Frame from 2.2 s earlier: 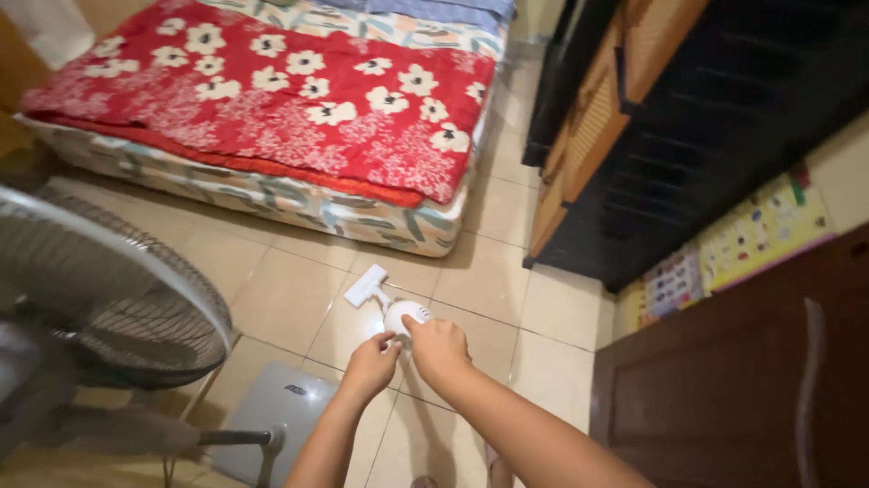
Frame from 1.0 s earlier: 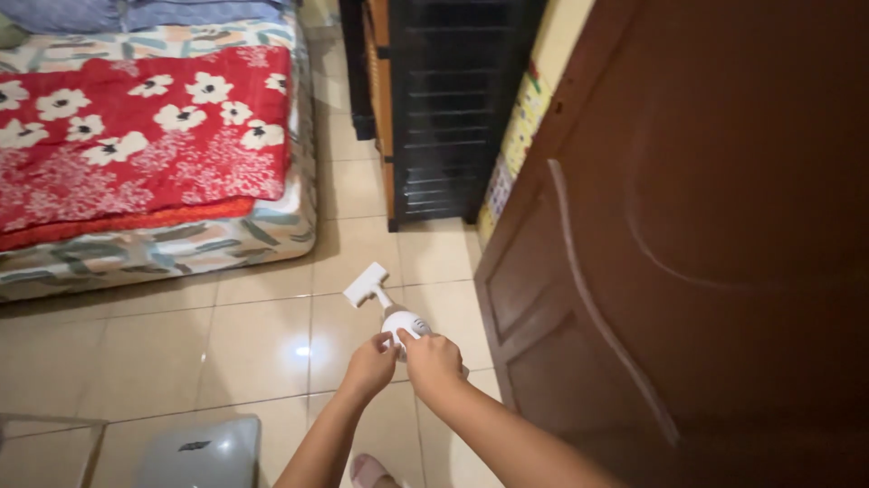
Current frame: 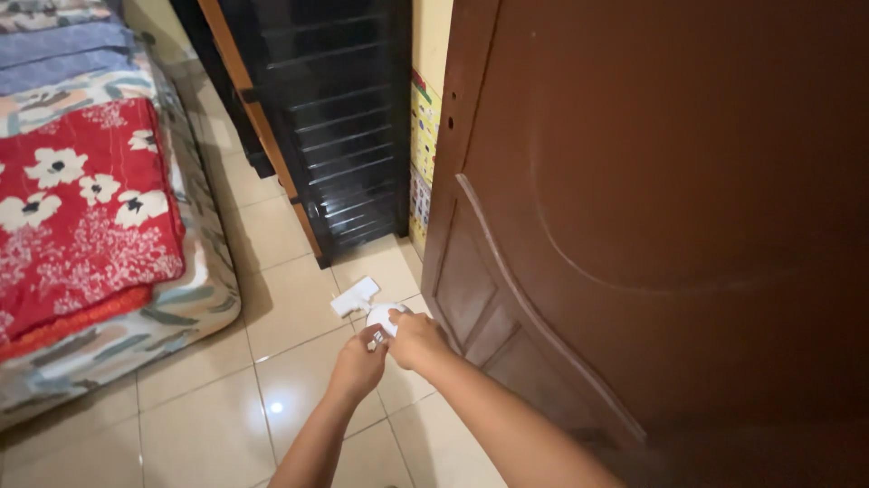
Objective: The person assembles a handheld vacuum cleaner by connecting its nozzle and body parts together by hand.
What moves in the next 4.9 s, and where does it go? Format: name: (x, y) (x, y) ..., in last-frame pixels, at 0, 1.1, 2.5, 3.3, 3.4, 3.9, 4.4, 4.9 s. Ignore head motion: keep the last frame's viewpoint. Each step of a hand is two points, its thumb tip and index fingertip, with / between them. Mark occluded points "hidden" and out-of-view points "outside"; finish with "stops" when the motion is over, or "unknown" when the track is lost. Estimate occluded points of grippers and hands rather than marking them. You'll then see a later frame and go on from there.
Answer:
white stick vacuum cleaner: (383, 319) outside outside outside outside outside outside outside
left hand: (386, 339)/(378, 325) outside/(494, 477) outside outside outside outside outside outside
right hand: (387, 342)/(390, 315) outside outside outside outside outside outside outside

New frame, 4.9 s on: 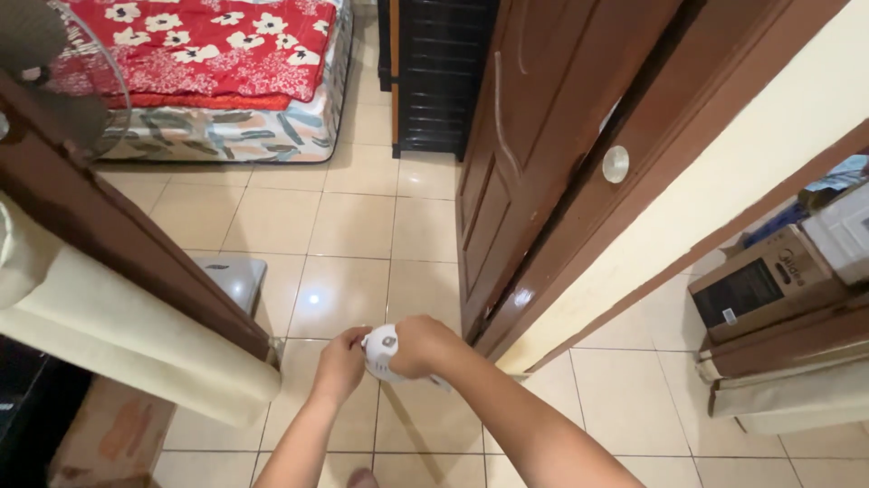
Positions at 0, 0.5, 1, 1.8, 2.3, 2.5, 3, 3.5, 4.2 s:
white stick vacuum cleaner: (383, 350) (334, 347) (317, 345) outside outside outside outside outside outside
left hand: (356, 342)/(367, 330) (305, 347)/(315, 335) (300, 362)/(311, 344) outside outside outside outside outside outside
right hand: (401, 365)/(408, 360) (350, 372)/(353, 342) (334, 368)/(332, 332) outside outside outside outside outside outside

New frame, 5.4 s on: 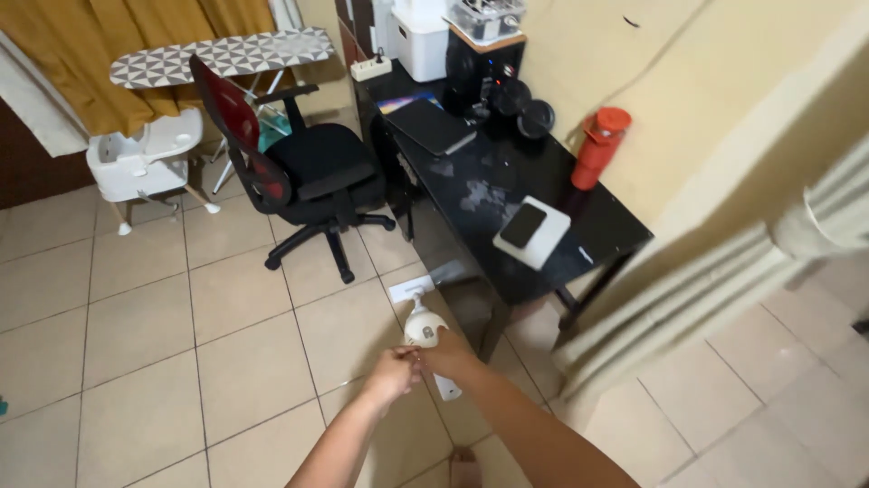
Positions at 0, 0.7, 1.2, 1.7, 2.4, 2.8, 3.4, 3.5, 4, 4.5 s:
white stick vacuum cleaner: (425, 329) (391, 236) (360, 216) (372, 226) (346, 296) (240, 352) (75, 396) (73, 390) (143, 299) (185, 233)
left hand: (413, 354)/(421, 354) (387, 252)/(394, 255) (355, 226)/(358, 228) (366, 239)/(367, 235) (343, 297)/(342, 294) (230, 376)/(231, 341) (80, 426)/(74, 413) (81, 420)/(74, 400) (151, 325)/(140, 318) (174, 261)/(191, 248)
right hand: (419, 352)/(437, 333) (392, 254)/(397, 234) (362, 230)/(373, 210) (369, 237)/(374, 213) (339, 293)/(332, 298) (232, 354)/(236, 330) (63, 395)/(67, 365) (65, 390)/(69, 361) (142, 304)/(146, 287) (203, 242)/(208, 243)

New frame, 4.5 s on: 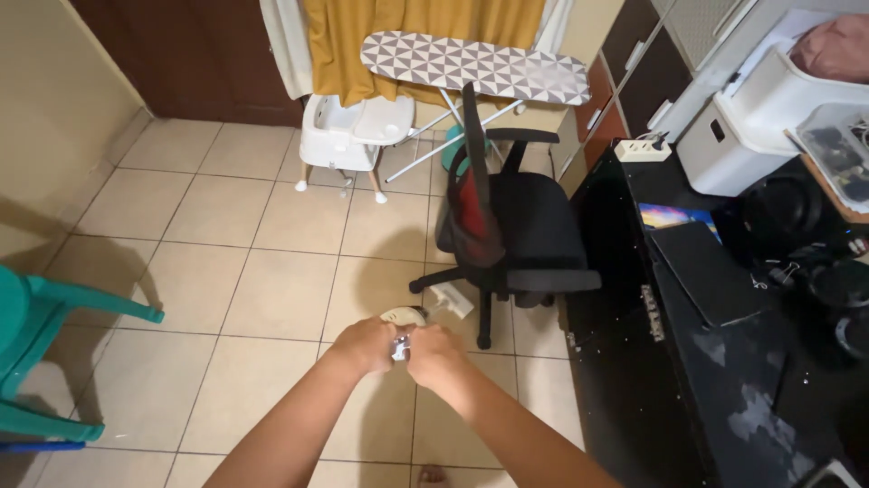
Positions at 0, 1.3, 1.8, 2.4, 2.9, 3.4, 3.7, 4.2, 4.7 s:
white stick vacuum cleaner: (402, 328) (180, 465) (268, 320) (317, 208) (347, 163) (280, 124) (294, 109) (387, 124) (426, 121)
left hand: (381, 360)/(398, 342) outside/(168, 448) (257, 351)/(276, 314) (287, 216)/(312, 228) (324, 180)/(354, 171) (259, 132)/(283, 117) (280, 128)/(299, 114) (391, 129)/(379, 142) (423, 131)/(426, 141)
right hand: (420, 357)/(420, 351) (192, 471)/(202, 433) (281, 320)/(286, 291) (336, 213)/(339, 196) (333, 173)/(347, 157) (281, 138)/(290, 123) (292, 121)/(301, 108) (391, 119)/(399, 132) (424, 120)/(437, 124)

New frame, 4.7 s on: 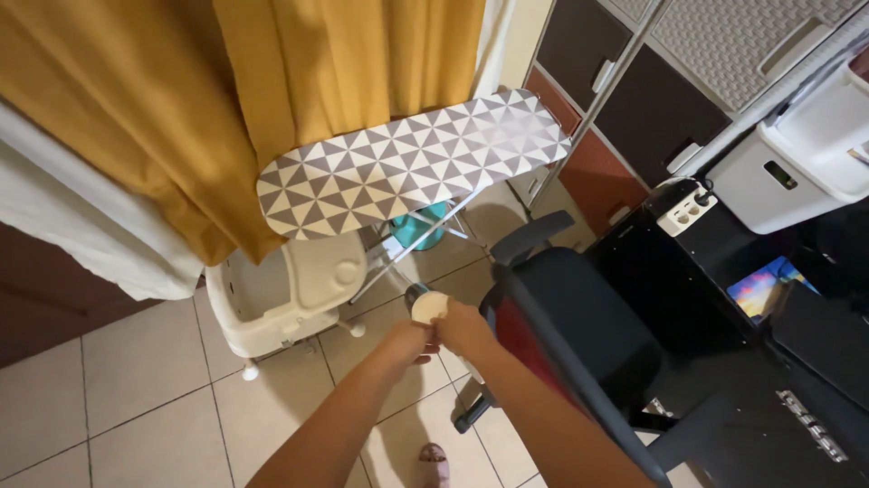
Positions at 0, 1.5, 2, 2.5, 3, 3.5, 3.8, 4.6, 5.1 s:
white stick vacuum cleaner: (429, 309) (320, 255) (365, 229) (425, 189) (463, 164) (540, 185) (550, 184) (521, 186) (504, 197)
left hand: (433, 326)/(441, 333) (290, 264)/(299, 261) (354, 239)/(357, 242) (400, 197)/(402, 192) (455, 182)/(449, 172) (525, 201)/(537, 211) (512, 197)/(522, 205) (502, 200)/(510, 204) (485, 211)/(487, 221)
right hand: (434, 319)/(445, 305) (328, 264)/(345, 259) (360, 246)/(376, 241) (423, 207)/(437, 201) (460, 187)/(473, 173) (544, 194)/(568, 194) (561, 211)/(563, 182) (522, 204)/(522, 181) (486, 217)/(497, 206)

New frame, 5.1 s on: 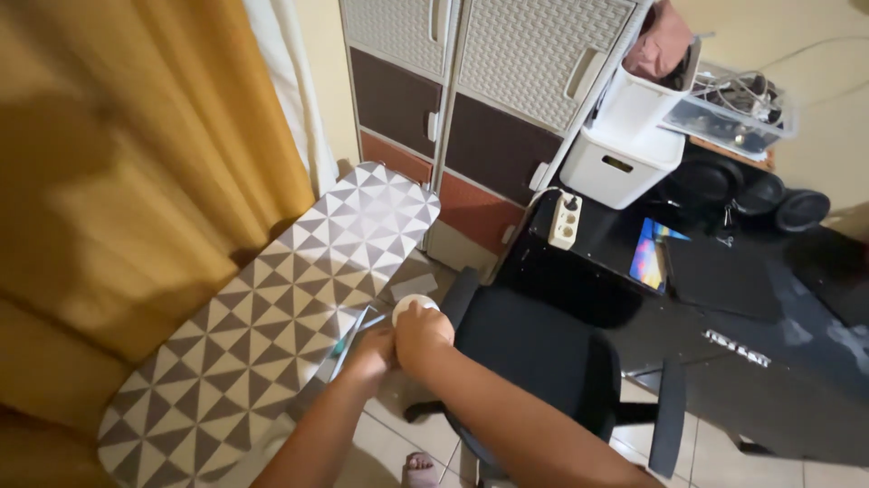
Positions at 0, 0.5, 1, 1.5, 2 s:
white stick vacuum cleaner: (414, 310) (358, 390) (321, 472) outside outside
left hand: (401, 330)/(408, 337) (349, 405)/(364, 421) outside outside outside
right hand: (410, 350)/(414, 328) (349, 421)/(344, 426) outside/(322, 460) outside outside

